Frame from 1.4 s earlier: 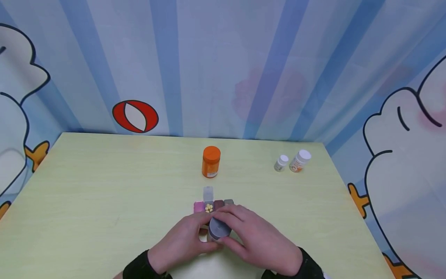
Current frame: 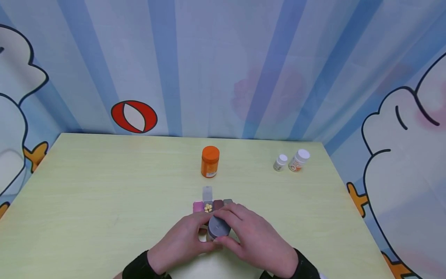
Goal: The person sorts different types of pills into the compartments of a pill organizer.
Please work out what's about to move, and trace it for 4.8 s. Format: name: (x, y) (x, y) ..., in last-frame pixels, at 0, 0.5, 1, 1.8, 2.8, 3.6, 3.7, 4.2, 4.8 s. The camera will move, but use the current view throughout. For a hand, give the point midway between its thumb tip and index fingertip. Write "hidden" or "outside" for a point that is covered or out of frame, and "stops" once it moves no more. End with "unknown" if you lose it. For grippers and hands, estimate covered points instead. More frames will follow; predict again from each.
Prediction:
clear pill bottle with gray cap: (218, 229) (218, 229) (218, 229) (218, 229) (239, 200) (262, 157) stops
left hand: (222, 228) (222, 228) (223, 227) (223, 226) (218, 216) (212, 211) (212, 210) (201, 201) (200, 204)
right hand: (215, 222) (215, 222) (215, 221) (215, 221) (239, 189) (261, 148) (261, 148) (228, 184) (211, 197)

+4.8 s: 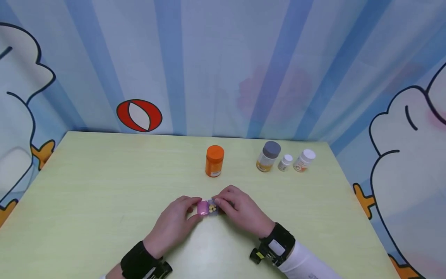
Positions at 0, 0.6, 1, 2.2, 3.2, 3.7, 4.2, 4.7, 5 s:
orange pill bottle: (214, 164) (214, 164) (214, 164) (214, 164) (214, 164) (214, 164) (220, 166) (225, 218) (220, 234)
orange bottle cap: (215, 152) (215, 152) (215, 152) (215, 152) (215, 152) (216, 153) (222, 155) (229, 208) (222, 227)
right hand: (215, 197) (214, 202) (208, 205) (206, 194) (215, 185) (217, 160) (220, 165) (224, 211) (220, 227)

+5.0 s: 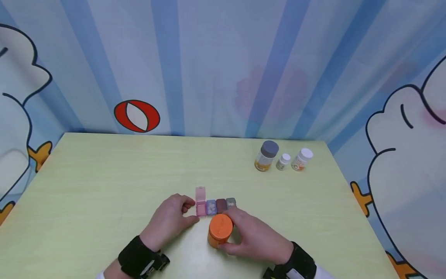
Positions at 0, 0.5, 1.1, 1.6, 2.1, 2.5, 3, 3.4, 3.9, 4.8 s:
left hand: (198, 208) (210, 214) (225, 229) stops

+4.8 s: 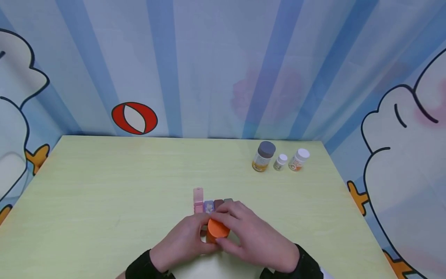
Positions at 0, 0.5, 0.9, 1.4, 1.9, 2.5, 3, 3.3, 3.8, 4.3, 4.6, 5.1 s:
orange bottle cap: (219, 227) (219, 226) (219, 226) (219, 227) (219, 227) (218, 227) (220, 224) (230, 212) (270, 211) stops
right hand: (214, 224) (212, 222) (212, 222) (212, 221) (213, 222) (211, 222) (214, 217) (223, 207) (263, 209) (263, 217) (261, 216) (260, 214)

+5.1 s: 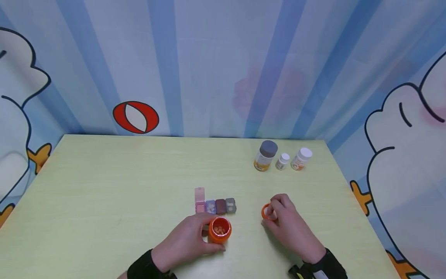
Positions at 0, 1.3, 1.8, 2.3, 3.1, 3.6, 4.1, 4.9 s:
orange pill bottle: (220, 231) (219, 231) (220, 227) (225, 221) (231, 205) (220, 206) (216, 206) (215, 205)
left hand: (225, 232) (222, 229) (222, 225) (217, 213) (204, 204) stops
right hand: (262, 214) (221, 227) (219, 224) (225, 218) (233, 203) (226, 202) (222, 201) (219, 198)

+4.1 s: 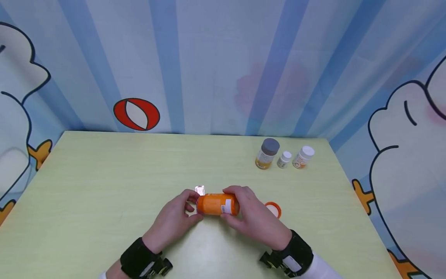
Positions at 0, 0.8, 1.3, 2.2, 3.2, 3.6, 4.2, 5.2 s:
orange pill bottle: (217, 205) (216, 203) (215, 202) (214, 204) (231, 198) (224, 232) stops
left hand: (204, 203) (205, 203) (205, 202) (204, 203) (203, 203) (203, 202) (206, 203) (228, 226)
right hand: (224, 200) (220, 197) (219, 198) (219, 199) (234, 194) (223, 228) (226, 229) (259, 207)

